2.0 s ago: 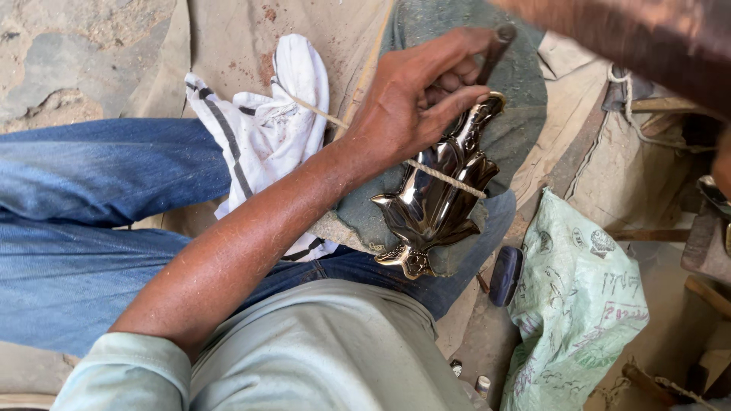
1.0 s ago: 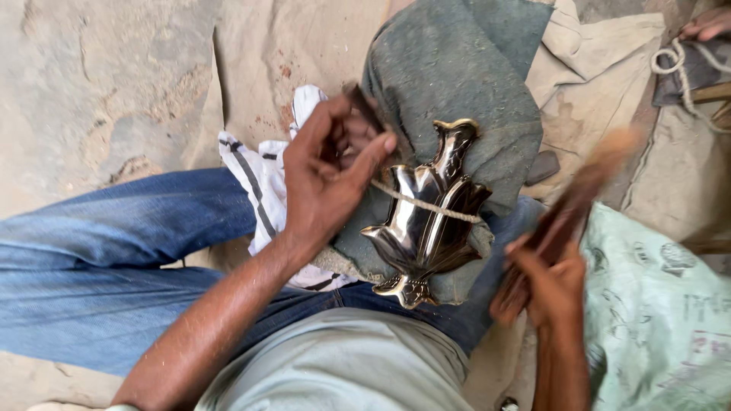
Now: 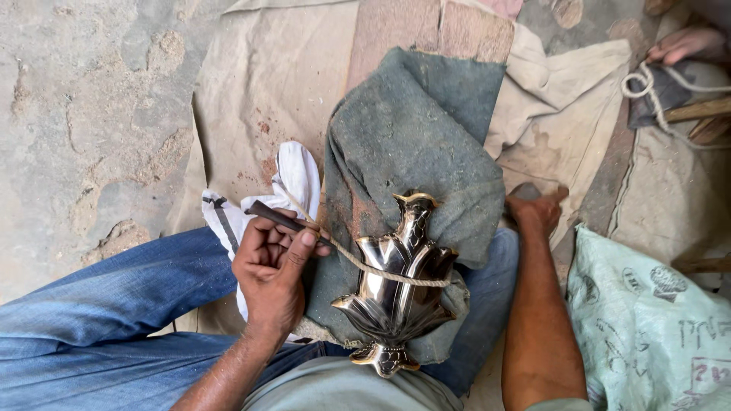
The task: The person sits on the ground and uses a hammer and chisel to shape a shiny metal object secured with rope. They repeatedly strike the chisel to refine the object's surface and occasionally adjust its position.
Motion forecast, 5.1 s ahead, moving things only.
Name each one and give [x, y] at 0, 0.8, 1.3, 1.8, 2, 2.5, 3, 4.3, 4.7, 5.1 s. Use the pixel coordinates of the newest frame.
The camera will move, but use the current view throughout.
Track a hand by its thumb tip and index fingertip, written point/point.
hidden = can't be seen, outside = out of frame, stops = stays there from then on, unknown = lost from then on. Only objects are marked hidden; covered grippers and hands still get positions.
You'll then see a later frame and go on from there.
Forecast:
thin steel chisel with brass band: [291, 225] [369, 309] [428, 328] [476, 309] [489, 304] [523, 237] [526, 237] [513, 244] [522, 243] [530, 242]
gray sharpening stone: [522, 199] [484, 174] [462, 202] [462, 202] [462, 202] [490, 188] [495, 188] [491, 188] [482, 178] [484, 178]
left hand: [306, 234]/[294, 217] [385, 313]/[383, 290] [434, 348]/[436, 321] outside/[418, 386] [403, 298]/[433, 271] [448, 196]/[515, 146] [456, 199]/[513, 153] [454, 194]/[506, 154] [452, 197]/[500, 153] [458, 189]/[508, 145]
right hand: [505, 188]/[566, 185] [491, 219]/[560, 157] [469, 232]/[516, 185] [443, 362]/[434, 300] [489, 324]/[488, 289] [507, 228]/[509, 209] [508, 225]/[503, 204] [491, 219]/[483, 201] [491, 218]/[482, 200] [479, 199]/[472, 184]

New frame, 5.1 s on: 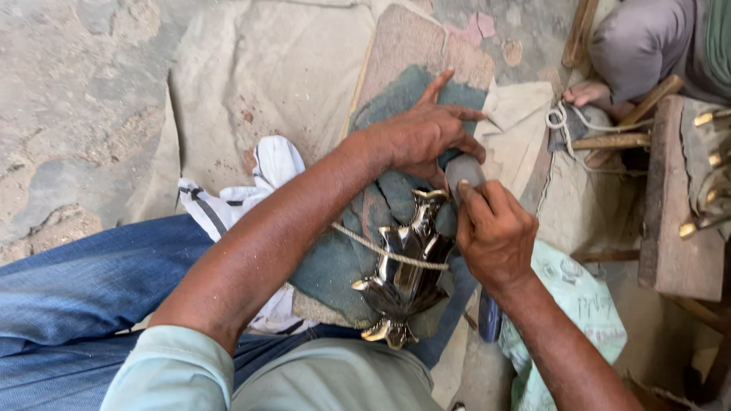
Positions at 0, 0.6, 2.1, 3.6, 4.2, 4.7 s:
thin steel chisel with brass band: [500, 233] [506, 233] [499, 240] [527, 209] [480, 299] [464, 235]
gray sharpening stone: [464, 183] [470, 193] [469, 192] [512, 189] hidden hidden
left hand: [440, 190]/[482, 158] [436, 197]/[481, 163] [435, 197]/[480, 163] [274, 203]/[298, 167] [334, 286]/[338, 265] [352, 165]/[381, 108]
right hand: [465, 198]/[463, 186] [482, 222]/[482, 209] [488, 232]/[488, 219] [490, 204]/[513, 201] [462, 282]/[465, 280] [453, 226]/[455, 216]

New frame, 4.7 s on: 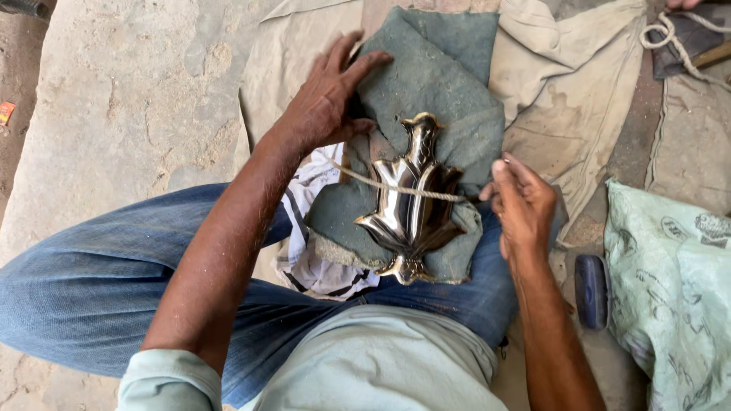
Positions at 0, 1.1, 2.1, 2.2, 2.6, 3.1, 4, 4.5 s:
shiny lotus-shaped metal vase: [412, 203] [426, 169] [428, 163] stops
thin steel chisel with brass band: [513, 177] [430, 220] [512, 294] [487, 288] [412, 211] [365, 136] [425, 135] [460, 167]
wooden mallet stick: hidden hidden hidden hidden hidden hidden [487, 261] [511, 263]
left hand: [375, 123]/[384, 55] [425, 161]/[417, 121] [449, 330]/[476, 322] [450, 330]/[474, 316] [409, 225]/[422, 205] [352, 126]/[360, 116] [417, 155]/[425, 126] [456, 176]/[465, 162]
right hand: [495, 168]/[499, 158] [421, 227]/[417, 198] [535, 279]/[497, 271] [517, 280]/[470, 272] [536, 228]/[525, 213] [579, 258]/[587, 235] [483, 223]/[490, 198] [491, 266]/[520, 249]

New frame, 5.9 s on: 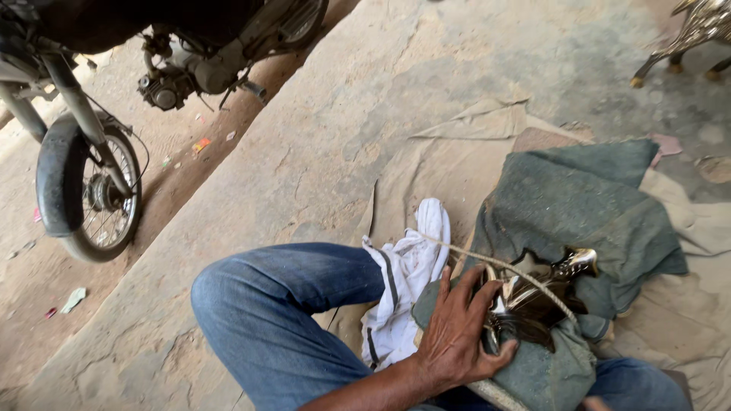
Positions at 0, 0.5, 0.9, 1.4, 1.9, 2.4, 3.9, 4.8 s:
shiny lotus-shaped metal vase: [531, 297] [517, 285] [535, 265] [499, 294] [502, 290] [502, 288] [508, 286] [513, 287]
thin steel chisel with brass band: hidden hidden hidden [582, 353] [527, 309] [515, 312] [512, 307] [504, 316]
left hand: [514, 348]/[494, 281] [490, 291]/[479, 274] [495, 226]/[483, 219] [473, 232]/[479, 203] [475, 242]/[476, 214] [468, 245]/[467, 222] [477, 240]/[473, 225] [480, 238]/[476, 224]

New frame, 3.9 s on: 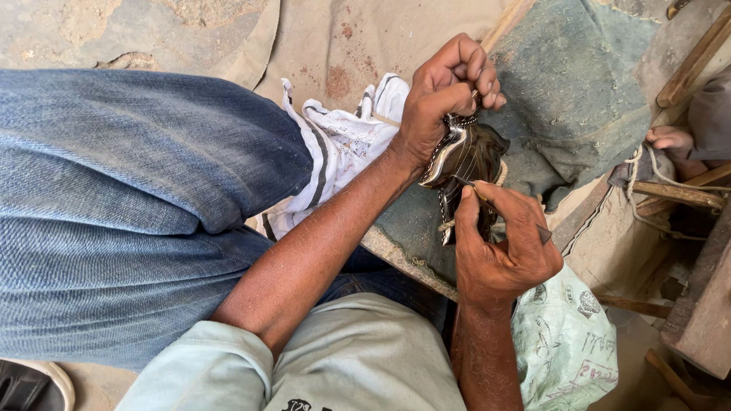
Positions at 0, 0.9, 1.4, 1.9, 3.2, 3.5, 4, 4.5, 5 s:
shiny lotus-shaped metal vase: [466, 166] [466, 166] [463, 163] [462, 183] [457, 172] stops
thin steel chisel with brass band: [503, 208] [490, 216] [483, 217] [531, 219] [480, 217] [479, 217] [476, 220] [476, 223] [473, 226]
left hand: [465, 104]/[470, 80] [464, 101]/[469, 79] [457, 102]/[460, 76] [450, 106]/[455, 74] [441, 109]/[440, 89] stops
right hand: [469, 189]/[484, 183] [461, 198]/[470, 195] [453, 200]/[465, 196] [497, 229]/[537, 214] [453, 203]/[469, 195] [451, 203]/[466, 195] [447, 206]/[464, 199] [447, 206]/[465, 202] [443, 210]/[459, 207]

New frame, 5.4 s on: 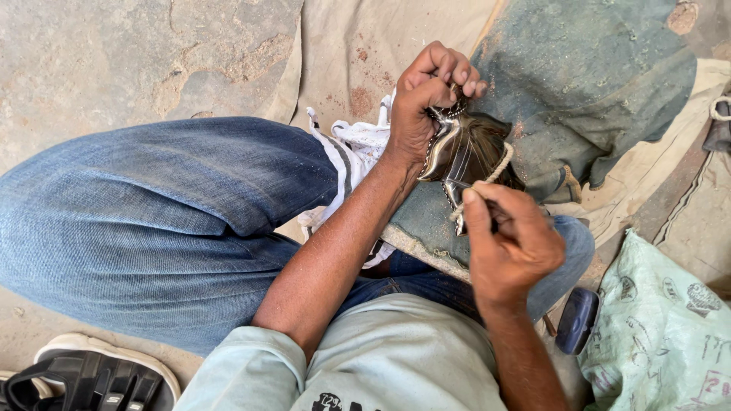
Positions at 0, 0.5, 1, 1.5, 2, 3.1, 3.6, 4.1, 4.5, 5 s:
shiny lotus-shaped metal vase: [472, 154] [472, 154] [473, 156] [472, 168] [461, 182] [511, 173] [513, 188] stops
thin steel chisel with brass band: [497, 203] [498, 172] [497, 178] [550, 227] [534, 187] [654, 150] [662, 251] [542, 327] [538, 281] [521, 180]
left hand: [445, 98]/[440, 81] [450, 97]/[441, 81] [450, 98]/[443, 82] [451, 95]/[441, 84] [462, 91]/[445, 91] [499, 273]/[517, 252] [479, 302]/[499, 292] [508, 328]/[532, 309] [524, 273]/[557, 261] [523, 208]/[528, 191]
right hand: [467, 191]/[480, 183] [454, 176]/[469, 170] [455, 181]/[466, 175] [517, 207]/[552, 199] [515, 175]/[537, 173] [644, 112]/[652, 134] [635, 222]/[665, 210] [553, 315]/[614, 303] [645, 193]/[663, 178] [496, 227]/[505, 207]

